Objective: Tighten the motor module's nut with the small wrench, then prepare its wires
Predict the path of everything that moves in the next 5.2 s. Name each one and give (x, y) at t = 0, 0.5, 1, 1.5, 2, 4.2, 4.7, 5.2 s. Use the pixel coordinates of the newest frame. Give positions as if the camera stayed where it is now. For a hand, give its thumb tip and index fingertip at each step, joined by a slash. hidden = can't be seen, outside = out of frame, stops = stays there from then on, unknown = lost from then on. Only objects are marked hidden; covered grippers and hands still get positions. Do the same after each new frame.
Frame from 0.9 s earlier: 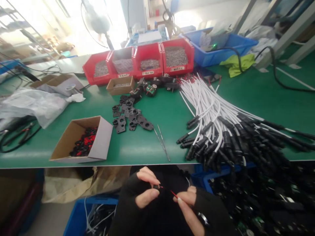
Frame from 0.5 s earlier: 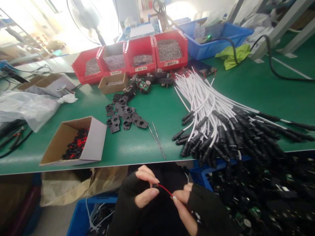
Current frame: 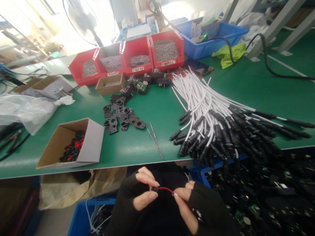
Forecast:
white cable with red and black wires: (174, 193) (174, 197) (169, 200) (171, 193) (173, 191) hidden hidden (175, 195)
small black plastic ring: (154, 189) (154, 191) (163, 197) (165, 194) (167, 191) hidden hidden hidden
left hand: (159, 190)/(157, 189) (157, 195)/(154, 194) (168, 202)/(166, 200) (163, 193)/(166, 192) (166, 178)/(163, 180) (74, 145)/(79, 146) (110, 171)/(107, 175) (152, 185)/(150, 187)
right hand: (180, 193)/(175, 198) (177, 193)/(175, 203) (175, 197)/(168, 203) (178, 190)/(166, 195) (166, 198)/(166, 191) unknown

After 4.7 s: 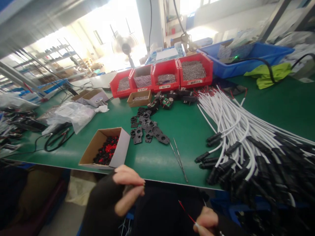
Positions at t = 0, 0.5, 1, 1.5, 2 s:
left hand: (140, 182)/(139, 186) (178, 209)/(176, 210) (176, 206)/(179, 211) (178, 210)/(175, 211) (178, 213)/(176, 213)

